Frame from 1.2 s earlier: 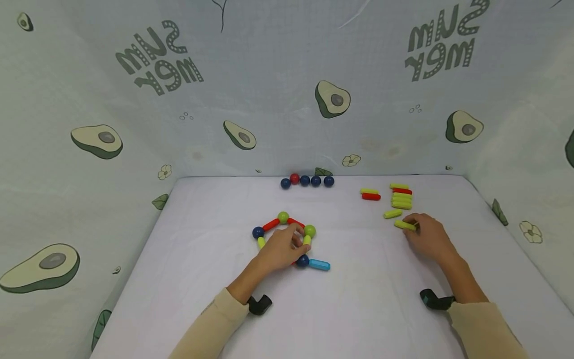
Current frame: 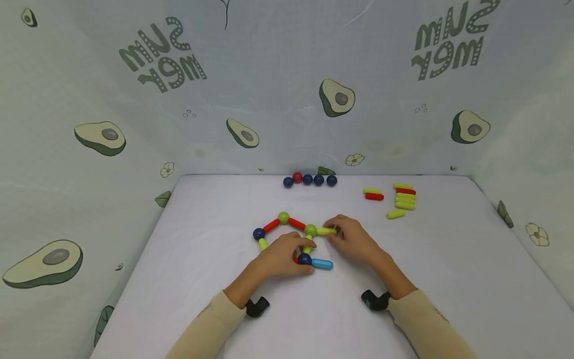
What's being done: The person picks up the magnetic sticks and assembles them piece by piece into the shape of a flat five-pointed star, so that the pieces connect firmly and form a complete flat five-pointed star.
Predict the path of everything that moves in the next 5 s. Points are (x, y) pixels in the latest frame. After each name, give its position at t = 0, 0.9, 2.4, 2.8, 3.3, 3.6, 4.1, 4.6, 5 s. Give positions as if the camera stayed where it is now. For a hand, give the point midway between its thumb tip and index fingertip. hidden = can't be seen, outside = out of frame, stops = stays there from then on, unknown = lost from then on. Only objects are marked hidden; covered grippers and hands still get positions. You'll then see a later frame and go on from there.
yellow-green magnetic stick: (326, 231) (321, 226) (322, 229) (321, 232) (322, 234) (321, 235) (321, 250) (312, 268) (309, 269)
dark blue magnetic ball: (332, 181) (336, 188) (338, 229) (336, 237) (336, 243) (336, 244) (329, 265) (309, 286) (304, 287)
left hand: (326, 262) (323, 263) (329, 260) (329, 258) (328, 256) (328, 251) (318, 250) (314, 259) (316, 259)
right hand: (336, 234) (342, 188) (348, 231) (347, 239) (346, 246) (344, 247) (364, 235) (406, 217) (405, 224)

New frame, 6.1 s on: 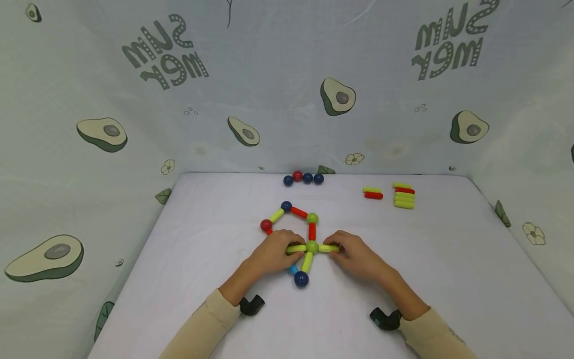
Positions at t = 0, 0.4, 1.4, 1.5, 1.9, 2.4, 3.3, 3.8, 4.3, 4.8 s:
yellow-green magnetic stick: (307, 262) (304, 268) (299, 273) (300, 274) (302, 272) stops
red magnetic stick: (373, 195) (373, 195) (376, 201) (375, 203) (352, 216) (326, 225) (322, 224) stops
dark blue magnetic ball: (318, 179) (318, 179) (318, 179) (318, 179) (318, 179) (318, 179) (318, 179) (320, 183) (339, 203) (348, 233)
left hand: (315, 251) (326, 249) (320, 256) stops
right hand: (339, 251) (337, 247) (387, 202) (384, 205) (360, 219) (333, 227) (334, 187) (329, 185) (348, 205) (359, 236)

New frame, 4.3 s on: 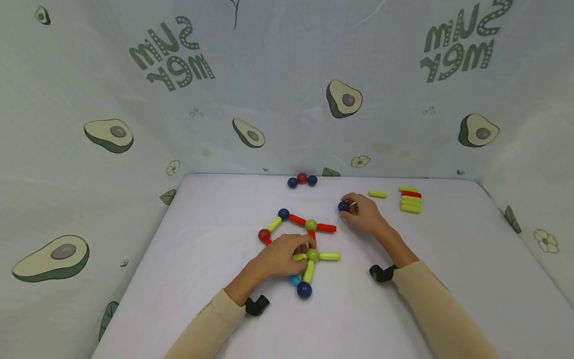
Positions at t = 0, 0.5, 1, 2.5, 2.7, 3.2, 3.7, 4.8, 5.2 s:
yellow-green magnetic stick: (309, 272) (309, 272) (309, 272) (306, 276) (301, 276) (282, 264) (264, 252) hidden hidden
dark blue magnetic ball: (304, 290) (304, 290) (304, 290) (299, 287) (294, 289) (275, 270) (258, 253) (255, 248) (255, 248)
yellow-green magnetic stick: (329, 256) (329, 256) (329, 256) (326, 248) (324, 251) (317, 265) (306, 274) stops
red magnetic stick: (326, 227) (326, 227) (326, 228) (326, 233) (325, 236) (328, 252) (319, 267) (315, 264) (315, 264)
dark blue magnetic ball: (344, 206) (354, 238) (342, 229) (340, 242) (340, 245) (334, 269) (315, 284) (309, 281) (309, 281)
yellow-green magnetic stick: (378, 194) (378, 194) (378, 194) (378, 194) (378, 194) (378, 194) (377, 194) (350, 242) (338, 251)
left hand: (321, 258) (322, 256) (322, 256) (334, 252) (327, 243) (327, 248) stops
right hand: (354, 208) (365, 240) (352, 231) (350, 246) (348, 248) (367, 225) (390, 200) (358, 244) (345, 254)

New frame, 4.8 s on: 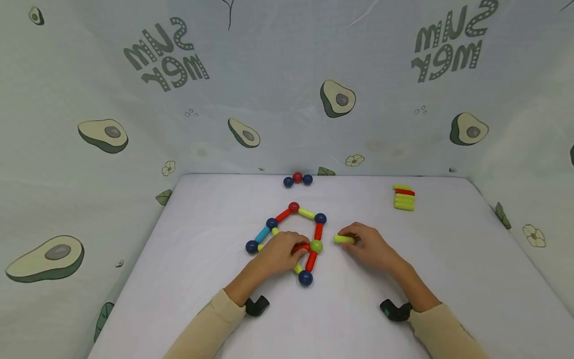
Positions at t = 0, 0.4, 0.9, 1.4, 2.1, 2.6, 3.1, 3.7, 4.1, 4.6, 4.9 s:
magnetic stick-and-ball star frame: (292, 239) (292, 240) (293, 240) (292, 241) (292, 241) (290, 245) (287, 246) stops
dark blue magnetic ball: (252, 246) (252, 246) (252, 246) (252, 246) (252, 246) (250, 260) (247, 266) stops
yellow-green magnetic stick: (344, 239) (333, 248) (332, 249) (332, 249) (332, 249) (333, 247) (331, 246) stops
yellow-green magnetic stick: (404, 207) (404, 207) (404, 207) (403, 206) (397, 215) (347, 221) (325, 221) stops
right hand: (353, 242) (341, 252) (367, 228) (418, 210) (409, 218) (358, 223) (337, 222) (325, 191) (319, 182) (321, 185) (323, 189)

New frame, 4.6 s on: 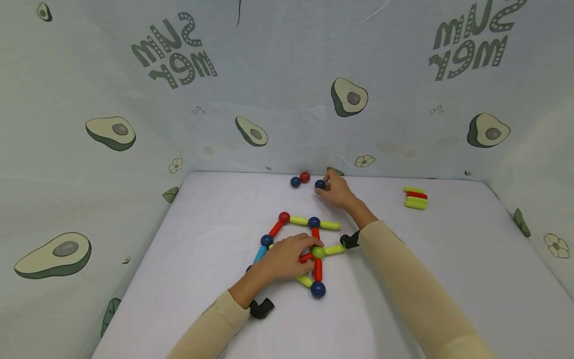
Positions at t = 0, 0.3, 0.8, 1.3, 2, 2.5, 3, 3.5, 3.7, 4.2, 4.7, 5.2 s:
yellow-green magnetic stick: hidden hidden hidden (263, 269) (263, 270) (265, 269) (260, 271) (260, 271) (260, 271) (260, 243) (272, 225) (272, 223)
dark blue magnetic ball: (249, 269) (249, 269) (251, 271) (253, 272) (252, 272) (249, 272) (244, 272) (244, 272) (243, 272) (247, 234) (267, 214) (268, 211)
yellow-green magnetic stick: (305, 281) (305, 281) (305, 282) (305, 282) (305, 280) (303, 283) (298, 286) (298, 287) (298, 288) (287, 274) (278, 261) (268, 249)
red magnetic stick: (318, 270) (318, 270) (319, 271) (319, 274) (318, 274) (314, 278) (309, 280) (309, 280) (309, 282) hidden hidden hidden
dark blue magnetic ball: (318, 289) (318, 289) (319, 289) (318, 289) (317, 289) (314, 289) (307, 293) (307, 293) (307, 294) (280, 287) (269, 274) (258, 262)
yellow-green magnetic stick: (335, 250) (335, 250) (334, 250) (334, 250) (334, 250) (331, 250) (326, 249) (325, 247) (323, 251) (323, 264) (312, 278) (309, 280)
yellow-green magnetic stick: (330, 225) (330, 225) (330, 225) (330, 225) (330, 225) (330, 225) (325, 230) (324, 233) (324, 235) (333, 250) (328, 273) (325, 273)
dark blue magnetic ball: (320, 185) (322, 190) (343, 212) (349, 238) (349, 244) (347, 246) (340, 244) (338, 242) (340, 242) (341, 267) (325, 291) (319, 292)
yellow-green magnetic stick: (415, 205) (415, 205) (415, 205) (415, 205) (415, 205) (415, 205) (415, 205) (415, 205) (415, 205) (415, 205) (415, 206) (417, 218)
left hand: (329, 257) (329, 258) (334, 253) (341, 255) (339, 254) (347, 254) (342, 251) (340, 250) (335, 250) (329, 255) (324, 265) (329, 262)
right hand: (330, 186) (331, 190) (354, 213) (359, 241) (360, 248) (355, 248) (345, 229) (343, 238) (344, 241) (379, 227) (428, 208) (426, 219)

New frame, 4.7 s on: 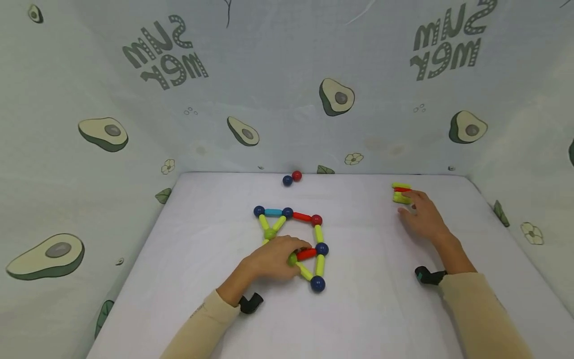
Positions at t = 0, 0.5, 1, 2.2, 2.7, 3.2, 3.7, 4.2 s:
yellow-green magnetic stick: (271, 257) (262, 246) (262, 245) stops
dark blue magnetic ball: (263, 270) (252, 259) (253, 259) (253, 259) (253, 259) (253, 259) (253, 259) (254, 254)
yellow-green magnetic stick: (402, 200) (404, 212) (360, 239) (336, 250) stops
yellow-green magnetic stick: (400, 194) (400, 194) (400, 194) (400, 194) (403, 196) (400, 204) (362, 221) (337, 226)
right hand: (414, 203) (412, 213) (369, 241) (374, 219) (414, 198) (413, 206) (373, 223) (347, 229)

